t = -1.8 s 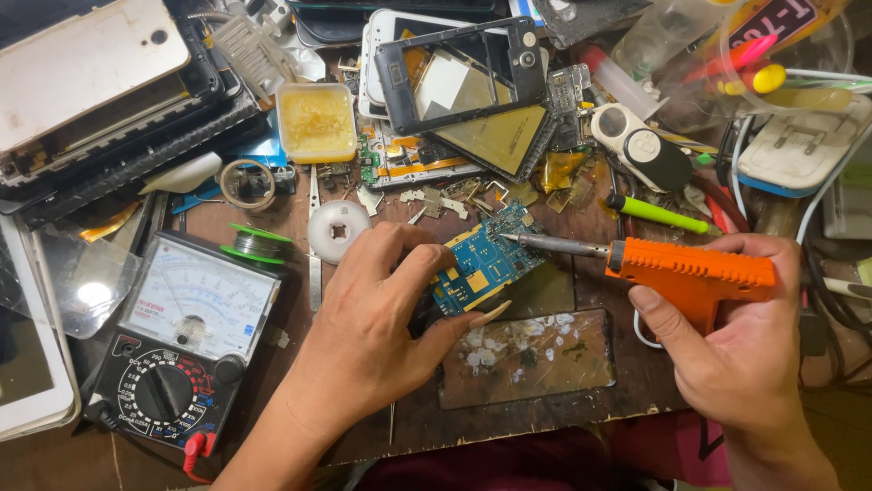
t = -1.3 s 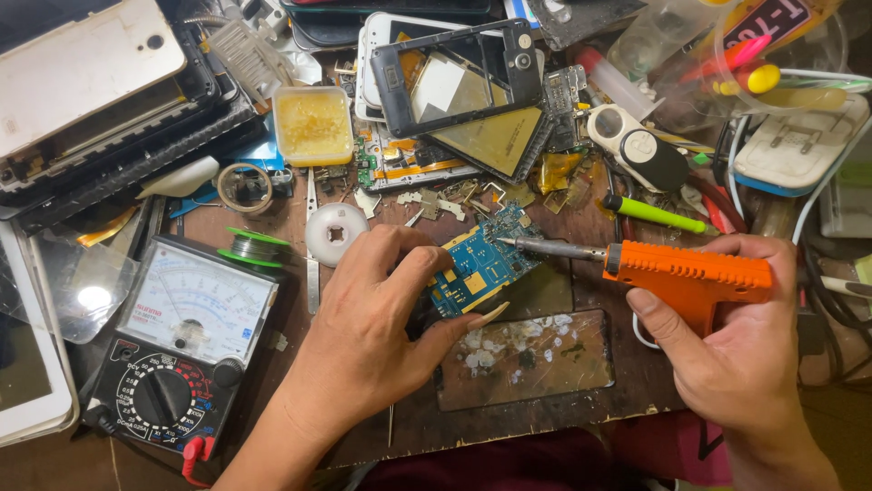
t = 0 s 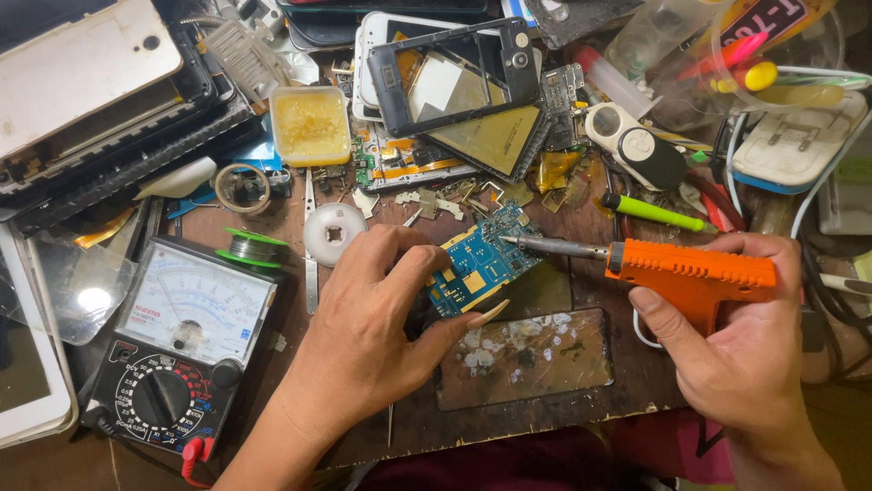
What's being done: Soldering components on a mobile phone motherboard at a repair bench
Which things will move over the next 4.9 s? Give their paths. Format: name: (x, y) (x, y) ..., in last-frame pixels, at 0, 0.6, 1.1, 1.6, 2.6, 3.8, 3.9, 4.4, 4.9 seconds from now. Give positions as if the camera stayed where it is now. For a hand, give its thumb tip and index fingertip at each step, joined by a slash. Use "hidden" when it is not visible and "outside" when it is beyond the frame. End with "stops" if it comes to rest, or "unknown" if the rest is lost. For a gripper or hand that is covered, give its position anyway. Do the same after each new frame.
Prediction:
orange soldering gun: (685, 276) (686, 279) (688, 278) (686, 281) (691, 303) stops
left hand: (481, 314)/(442, 269) (479, 313)/(443, 267) (479, 313)/(440, 268) (479, 312)/(441, 270) (492, 330)/(444, 277) stops
right hand: (646, 292)/(718, 249) (646, 294)/(717, 255) (649, 298)/(721, 256) (649, 302)/(721, 257) (644, 317)/(730, 279) stops

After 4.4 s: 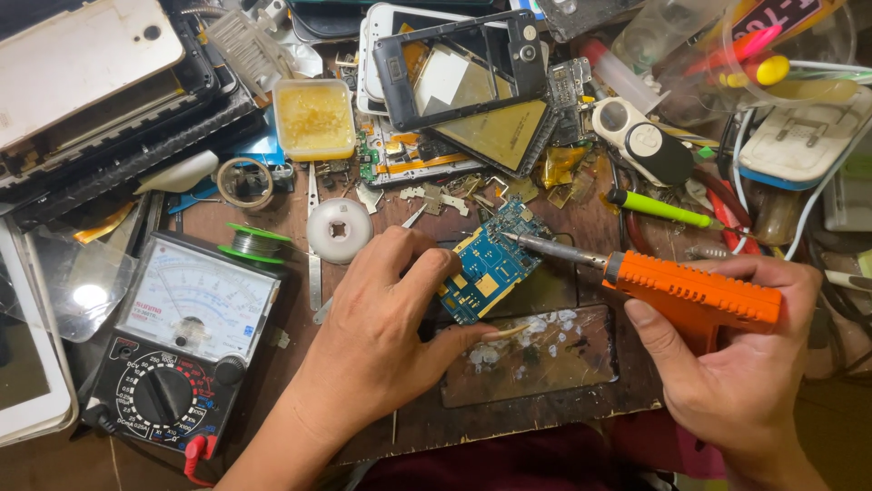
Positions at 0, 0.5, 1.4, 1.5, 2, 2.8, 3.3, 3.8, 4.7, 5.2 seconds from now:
orange soldering gun: (688, 295) (694, 297) (698, 300) (700, 300) (701, 302) (740, 281) (744, 276) (760, 252) (713, 272) (736, 263)
left hand: (498, 329)/(450, 276) (495, 328)/(451, 275) (495, 328)/(451, 275) (495, 327)/(451, 274) (496, 327)/(450, 276) (457, 289)/(446, 259) (464, 297)/(450, 259) (487, 304)/(452, 255) (485, 297)/(465, 261) (484, 290)/(467, 259)
right hand: (643, 305)/(732, 268) (646, 309)/(733, 273) (649, 313)/(738, 276) (652, 312)/(740, 276) (651, 313)/(741, 278) (688, 299)/(776, 265) (683, 296)/(792, 247) (700, 264)/(788, 218) (666, 287)/(753, 238) (677, 278)/(762, 234)

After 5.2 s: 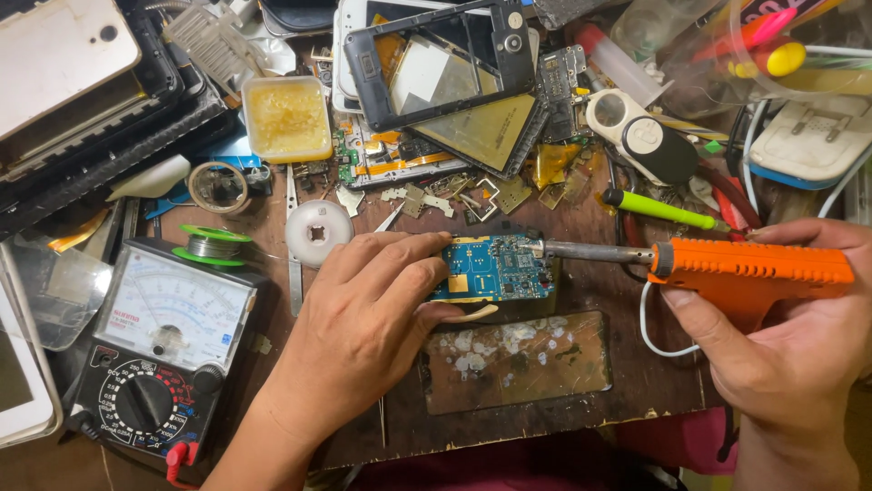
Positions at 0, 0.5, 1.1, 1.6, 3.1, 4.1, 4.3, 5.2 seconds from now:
blue phone motherboard: (486, 269) (483, 269) (475, 280) (475, 281) (472, 282) (488, 271) (490, 276) (486, 281)
orange soldering gun: (741, 271) (765, 278) (784, 294) (764, 290) (824, 304) (775, 257) (773, 256) (784, 234)
left hand: (463, 303)/(445, 271) (468, 306)/(442, 277) (462, 327)/(440, 280) (461, 324)/(440, 280) (443, 309)/(423, 282) (468, 314)/(437, 261) (473, 321)/(445, 267) (462, 316)/(449, 272)
right hand: (676, 286)/(771, 241) (696, 291)/(800, 244) (718, 303)/(834, 269) (700, 303)/(811, 261) (746, 294)/(868, 275) (722, 231)/(865, 219) (701, 223)/(870, 217) (694, 212)/(863, 179)

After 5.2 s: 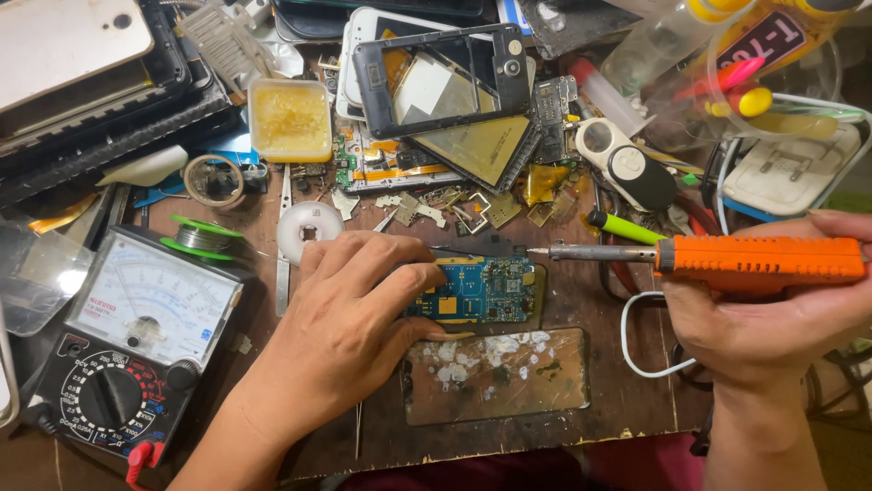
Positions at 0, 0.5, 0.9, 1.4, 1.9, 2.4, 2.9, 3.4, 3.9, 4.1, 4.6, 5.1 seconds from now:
orange soldering gun: (749, 262) (740, 278) (731, 274) (729, 272) (730, 271) (729, 272) (724, 272) (728, 270) (723, 270) (720, 270) (717, 269) (756, 271)
right hand: (669, 237)/(818, 215) (660, 242)/(818, 230) (648, 239)/(796, 233) (647, 239)/(787, 226) (645, 238)/(790, 228) (646, 246)/(784, 232) (647, 242)/(780, 231) (729, 243)/(779, 241) (647, 240)/(771, 230) (647, 247)/(769, 228) (649, 250)/(784, 232) (680, 242)/(829, 225)

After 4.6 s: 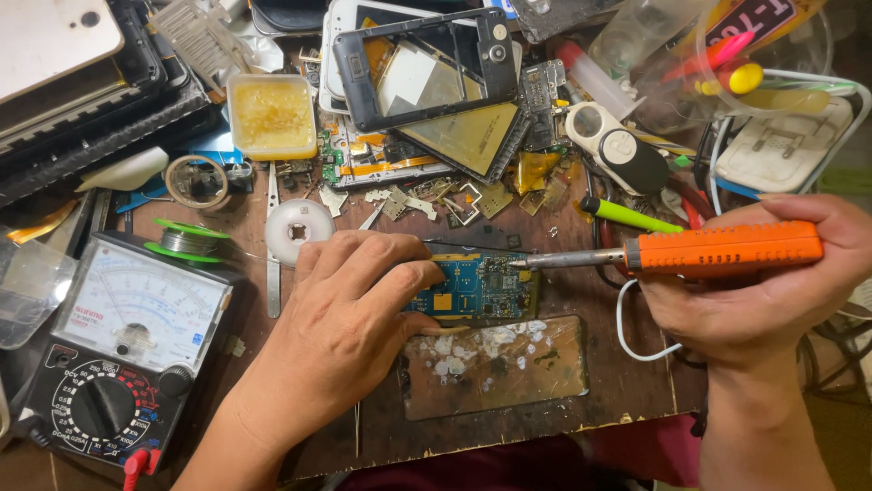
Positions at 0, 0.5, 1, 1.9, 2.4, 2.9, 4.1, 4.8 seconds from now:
orange soldering gun: (714, 251) (753, 251) (714, 159) (692, 171) (694, 188) stops
left hand: (436, 317)/(434, 275) (436, 316)/(429, 274) (421, 322)/(416, 283) (441, 327)/(434, 278) stops
right hand: (645, 235)/(780, 210) (676, 226)/(825, 202) (671, 198)/(787, 71) (648, 197)/(766, 101) (613, 216)/(781, 122) stops

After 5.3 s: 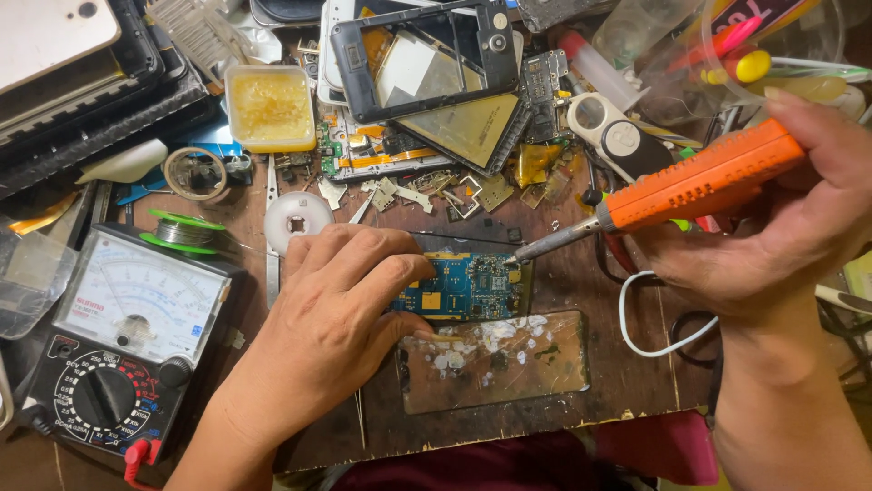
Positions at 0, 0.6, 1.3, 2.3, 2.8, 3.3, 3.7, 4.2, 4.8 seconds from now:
orange soldering gun: (696, 180) (697, 180) (694, 183) (693, 188) (700, 185) (698, 189) (699, 190) (699, 199) (701, 199)
right hand: (616, 206)/(787, 104) (613, 201)/(783, 108) (613, 202)/(782, 112) (612, 211)/(778, 116) (617, 204)/(793, 112) (617, 200)/(793, 117) (626, 194)/(796, 120) (621, 207)/(792, 132) (645, 189)/(794, 129)

